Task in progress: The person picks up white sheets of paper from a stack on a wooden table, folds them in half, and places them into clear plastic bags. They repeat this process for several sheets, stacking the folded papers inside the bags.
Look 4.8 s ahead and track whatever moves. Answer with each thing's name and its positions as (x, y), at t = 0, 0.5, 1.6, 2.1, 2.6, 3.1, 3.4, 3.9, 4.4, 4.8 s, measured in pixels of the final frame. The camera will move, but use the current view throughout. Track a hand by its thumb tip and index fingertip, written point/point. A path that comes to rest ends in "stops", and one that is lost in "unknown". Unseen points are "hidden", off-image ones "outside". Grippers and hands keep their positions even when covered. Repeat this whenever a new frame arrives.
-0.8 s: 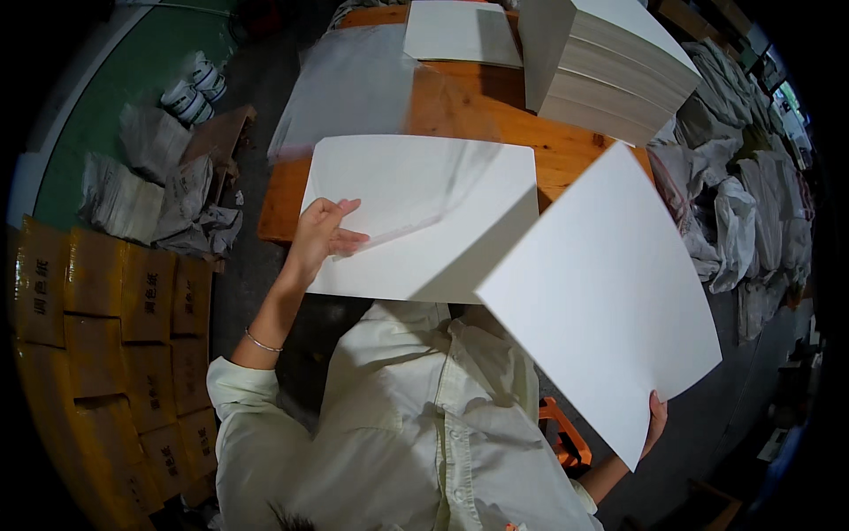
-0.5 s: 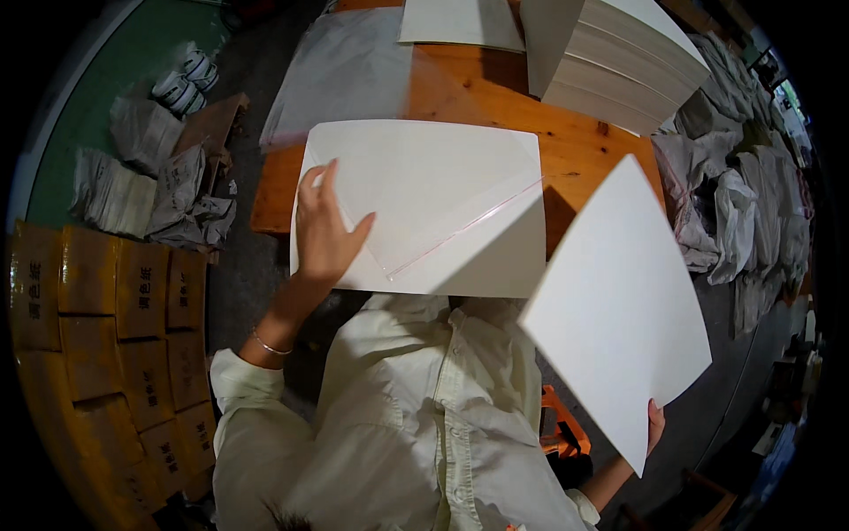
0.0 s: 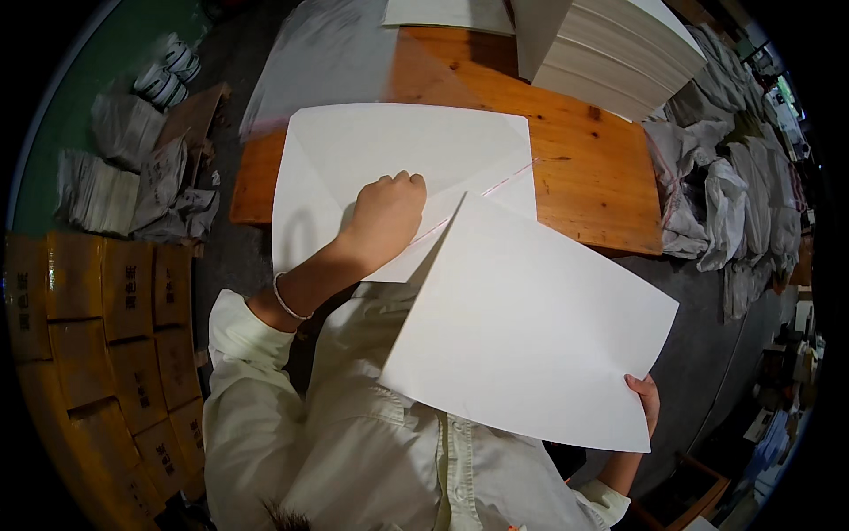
white paper sheets: (528, 329) (543, 263) (535, 266) (502, 248) (495, 248) (483, 252) (475, 241) (417, 203) (404, 177) (410, 119)
clear plastic bag: (405, 153) (401, 142) (403, 144) (398, 134) (389, 132) (389, 138) (408, 156) (407, 197) (405, 190) (407, 133)
thin adhesive backing strip: (480, 196) hidden hidden hidden hidden hidden hidden hidden hidden (441, 268)
left hand: (406, 206)/(403, 200) (407, 204)/(405, 199) (388, 229)/(391, 219) (384, 235)/(383, 209) (433, 238)/(430, 218) (445, 261)/(442, 241) (472, 290)/(468, 267) (473, 326)/(465, 300) (474, 330)/(484, 324) (442, 293)/(455, 282)
right hand: (630, 376)/(619, 356) (631, 335)/(626, 318) (599, 355)/(595, 342) (569, 345)/(555, 336) (563, 352)/(556, 331) (557, 354)/(547, 333) (548, 336)/(535, 316) (493, 278)/(473, 260) (463, 269)/(450, 253) (451, 228)/(445, 216)

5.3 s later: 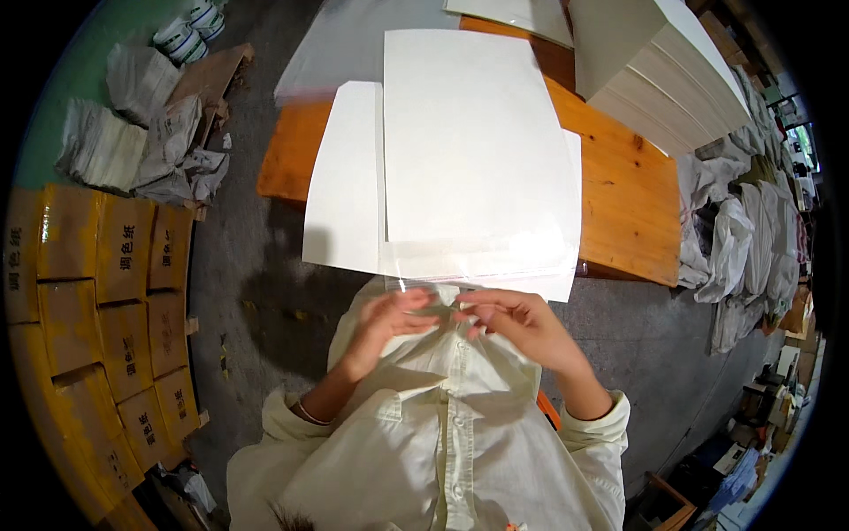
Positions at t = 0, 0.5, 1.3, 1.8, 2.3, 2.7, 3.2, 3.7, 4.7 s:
clear plastic bag: (471, 150) (469, 148) (475, 155) (470, 156) (471, 154) (472, 155) (469, 148) (470, 139) (468, 128)
thin adhesive backing strip: (475, 277) (481, 272) (495, 273) (640, 368) hidden hidden hidden hidden hidden
left hand: (404, 295)/(425, 293) (375, 276)/(398, 281) (378, 263)/(391, 273) (352, 265)/(369, 277) (359, 251)/(360, 232) (369, 252)/(373, 244) (363, 249)/(366, 243) (365, 222)/(361, 218) (386, 215)/(393, 202)
right hand: (480, 308)/(466, 298) (402, 283)/(395, 271) (412, 302)/(411, 293) (645, 374)/(644, 374) (635, 285)/(640, 273) (575, 262)/(573, 250) (569, 258)/(566, 254) (567, 230)/(564, 231) (554, 219)/(555, 212)

